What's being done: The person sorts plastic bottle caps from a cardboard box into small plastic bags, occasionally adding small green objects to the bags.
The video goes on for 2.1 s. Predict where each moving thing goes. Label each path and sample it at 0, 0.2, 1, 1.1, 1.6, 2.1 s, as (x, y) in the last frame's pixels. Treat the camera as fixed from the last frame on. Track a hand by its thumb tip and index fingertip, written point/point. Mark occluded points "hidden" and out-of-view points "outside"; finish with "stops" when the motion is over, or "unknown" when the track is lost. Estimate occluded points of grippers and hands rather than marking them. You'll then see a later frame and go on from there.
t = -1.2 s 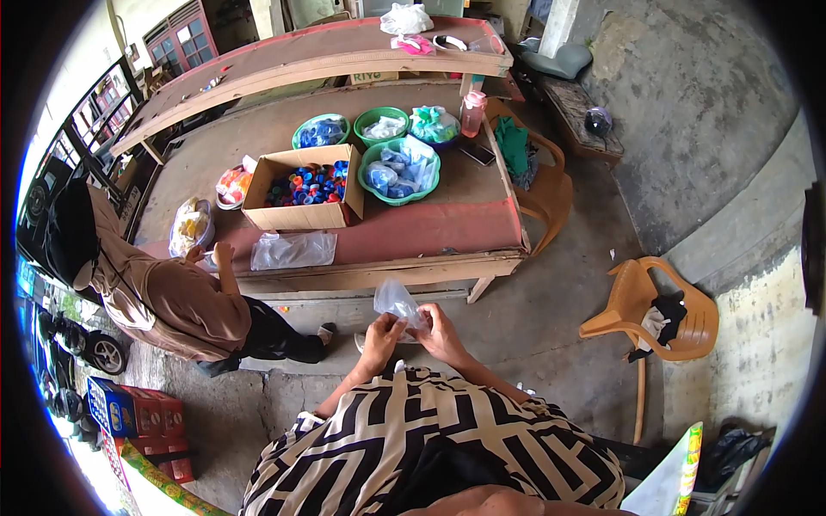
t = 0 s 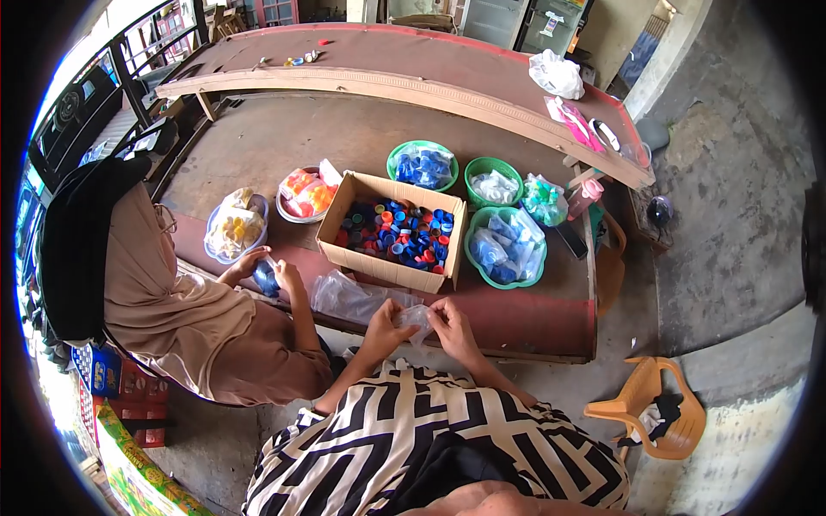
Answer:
small clear plastic bag: (413, 322) (404, 315) (422, 300) (424, 300) (407, 292) (407, 283)
left hand: (416, 319)/(406, 309) (389, 307)/(381, 292) (404, 306)/(415, 290) (407, 302)/(418, 286) (389, 292)/(391, 274) (392, 283)/(397, 257)
right hand: (427, 310)/(432, 309) (417, 308)/(424, 306) (429, 304)/(431, 280) (427, 301)/(433, 278) (449, 264)/(450, 259) (420, 287)/(416, 273)

